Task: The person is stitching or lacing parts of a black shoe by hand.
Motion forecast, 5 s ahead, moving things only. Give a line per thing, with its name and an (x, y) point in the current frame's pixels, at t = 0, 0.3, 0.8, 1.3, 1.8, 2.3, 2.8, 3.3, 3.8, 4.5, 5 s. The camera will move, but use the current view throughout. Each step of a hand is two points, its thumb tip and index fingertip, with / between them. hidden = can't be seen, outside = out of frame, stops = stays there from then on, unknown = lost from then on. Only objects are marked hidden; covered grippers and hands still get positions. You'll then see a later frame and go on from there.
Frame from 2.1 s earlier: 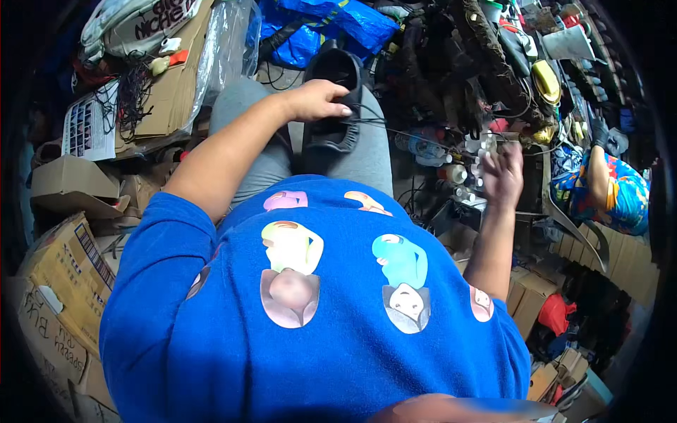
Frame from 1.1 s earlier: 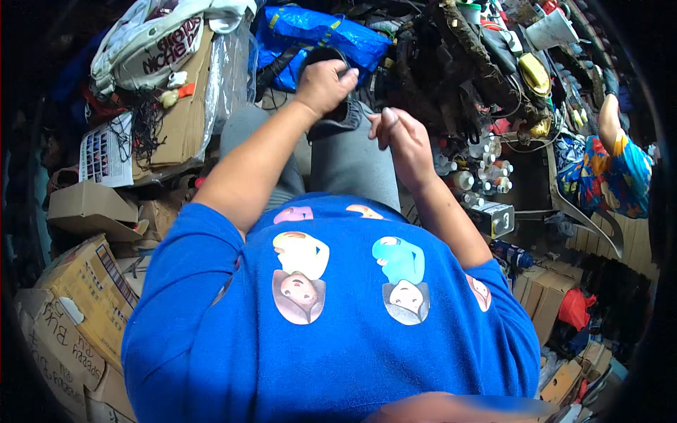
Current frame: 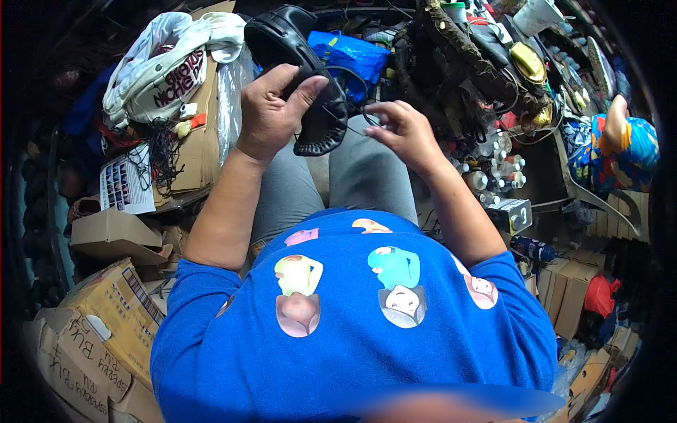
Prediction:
black leather shoe upper: (307, 80) (328, 116) (355, 136) (358, 136) (362, 138) (372, 139) (377, 141) (364, 132) (359, 131) (347, 127) (359, 131)
needle with black thread: (362, 122) (423, 105) (483, 134) (384, 152) (387, 154) (394, 151) (398, 151) (379, 147) (302, 144) (263, 97) (374, 141)
left hand: (324, 82)/(310, 88) (354, 120)/(339, 115) (371, 143)/(357, 138) (373, 144)/(359, 145) (363, 143)/(376, 138) (381, 148)/(392, 140) (388, 151)/(400, 141) (368, 144)/(373, 130) (287, 147)/(287, 143) (258, 90)/(260, 83) (363, 143)/(369, 138)
right hand: (370, 130)/(370, 113) (436, 88)/(433, 87) (493, 120)/(499, 106) (393, 158)/(390, 151) (392, 157)/(390, 155) (398, 155)/(393, 151) (401, 158)/(400, 156) (386, 153)/(391, 138) (373, 155)/(368, 116) (370, 154)/(354, 117) (397, 147)/(398, 127)

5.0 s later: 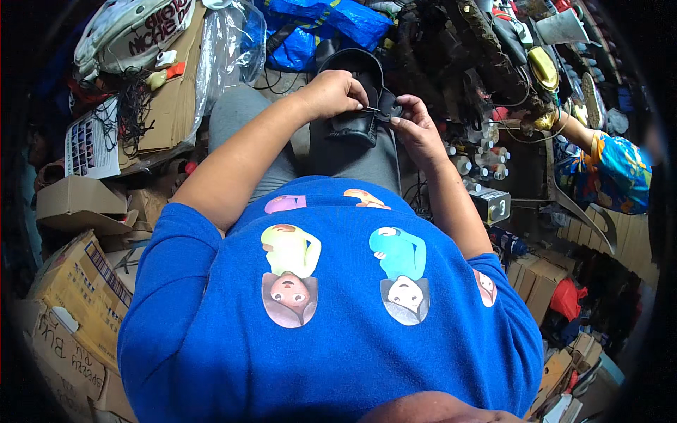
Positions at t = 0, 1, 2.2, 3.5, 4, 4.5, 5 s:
black leather shoe upper: (355, 97) (347, 100) (344, 101) (336, 104) (339, 103) (342, 103) (357, 104)
needle with black thread: (370, 110) (380, 123) (367, 113) (362, 122) (364, 124) (362, 124) (382, 124)
left hand: (357, 111)/(365, 105) (345, 112)/(358, 108) (370, 104)/(366, 89) (344, 123)/(344, 117) (344, 123)/(346, 115) (340, 121)/(353, 116) (365, 118)/(375, 113)
right hand: (394, 120)/(397, 99) (387, 127)/(385, 123) (371, 117)/(370, 111) (374, 127)/(368, 117) (377, 128)/(371, 119) (373, 127)/(371, 122) (387, 123)/(382, 122)

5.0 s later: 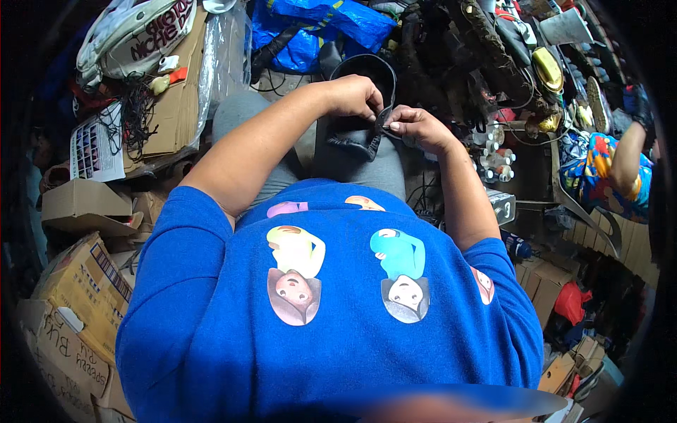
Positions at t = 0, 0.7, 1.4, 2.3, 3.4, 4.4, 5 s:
black leather shoe upper: (360, 107) (358, 103) (352, 101) (343, 101) (345, 101) (349, 101) (350, 100)
needle with black thread: (385, 127) (381, 123) (325, 97) (396, 129) (474, 119) (383, 118) (378, 119)
left hand: (368, 121)/(378, 116) (361, 108)/(370, 92) (306, 101)/(305, 92) (366, 119)/(356, 86) (359, 116)/(340, 105) (339, 118)/(367, 110) (357, 119)/(370, 110)
right hand: (390, 127)/(385, 125) (388, 128)/(388, 112) (367, 131)/(365, 92) (400, 123)/(404, 110) (490, 108)/(495, 95) (393, 123)/(389, 119) (380, 123)/(382, 117)

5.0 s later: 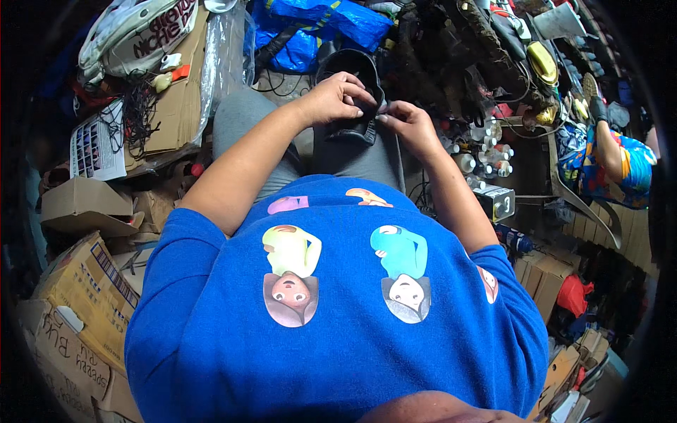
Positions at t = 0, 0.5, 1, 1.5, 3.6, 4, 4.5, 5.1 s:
black leather shoe upper: (350, 97) (353, 95) (323, 123) (316, 128) (319, 123) stops
needle with black thread: (378, 115) (358, 99) (260, 99) (440, 100) hidden hidden (442, 61) (416, 98)
left hand: (357, 115)/(369, 106) (353, 98)/(348, 94) (247, 101)/(247, 89) (302, 111)/(293, 91) (212, 39)/(217, 53) (171, 47)/(185, 42) (431, 48)/(429, 55) (400, 100)/(400, 100)
right hand: (380, 119)/(381, 114) (370, 116)/(379, 91) (348, 151)/(352, 103) (462, 92)/(450, 83) (428, 118)/(421, 131) (438, 148)/(430, 138) (470, 74)/(445, 65) (445, 109)/(443, 97)

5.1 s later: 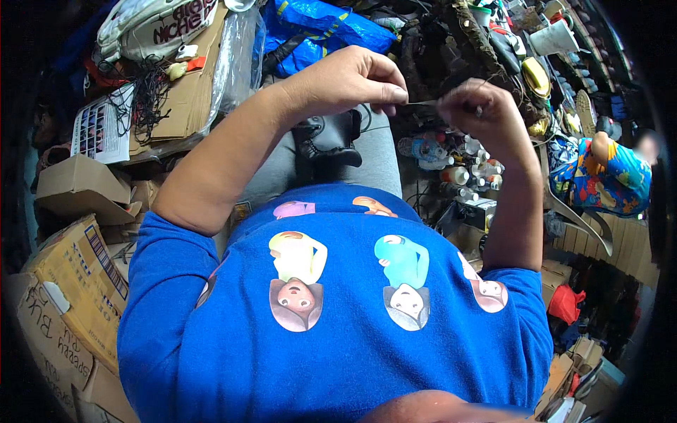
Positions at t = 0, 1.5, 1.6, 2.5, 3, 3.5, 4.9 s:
black leather shoe upper: (329, 129) (329, 129) (329, 129) (323, 117) (319, 120) (327, 116) (326, 113)
blue-handled knife: hidden hidden hidden hidden (469, 107) (479, 113) (410, 128)
left hand: (408, 102)/(407, 103) (373, 69)/(379, 66) (228, 32)/(256, 24) (335, 137)/(331, 129) (319, 133)/(312, 132) (325, 128)/(321, 126) (315, 125)/(312, 120)
right hand: (447, 113)/(445, 103) (560, 107)/(529, 52) (599, 137)/(576, 87) (521, 51)/(523, 49) (463, 114)/(467, 114) (469, 124)/(471, 129) (415, 162)/(407, 143)

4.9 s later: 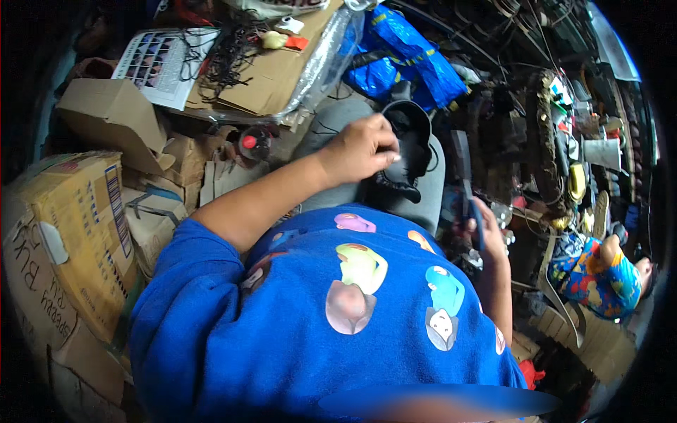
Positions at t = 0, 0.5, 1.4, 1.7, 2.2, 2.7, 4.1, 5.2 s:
black leather shoe upper: (404, 150) (404, 150) (404, 150) (404, 150) (404, 143) (490, 196) (412, 308) hidden
blue-handled knife: (469, 192) (542, 220) (543, 233) (510, 226) (509, 183) hidden hidden hidden
left hand: (393, 158)/(392, 152) outside (204, 15)/(201, 1) (325, 102)/(333, 85) (392, 162)/(403, 143) (485, 128)/(491, 138) (467, 265)/(469, 257) (414, 67)/(411, 63)
right hand: (464, 224)/(457, 202) (535, 230)/(537, 220) (536, 250)/(540, 244) (508, 236)/(510, 236) (501, 189)/(503, 185) (531, 217)/(529, 192) (386, 304)/(392, 307) (469, 253)/(473, 247)

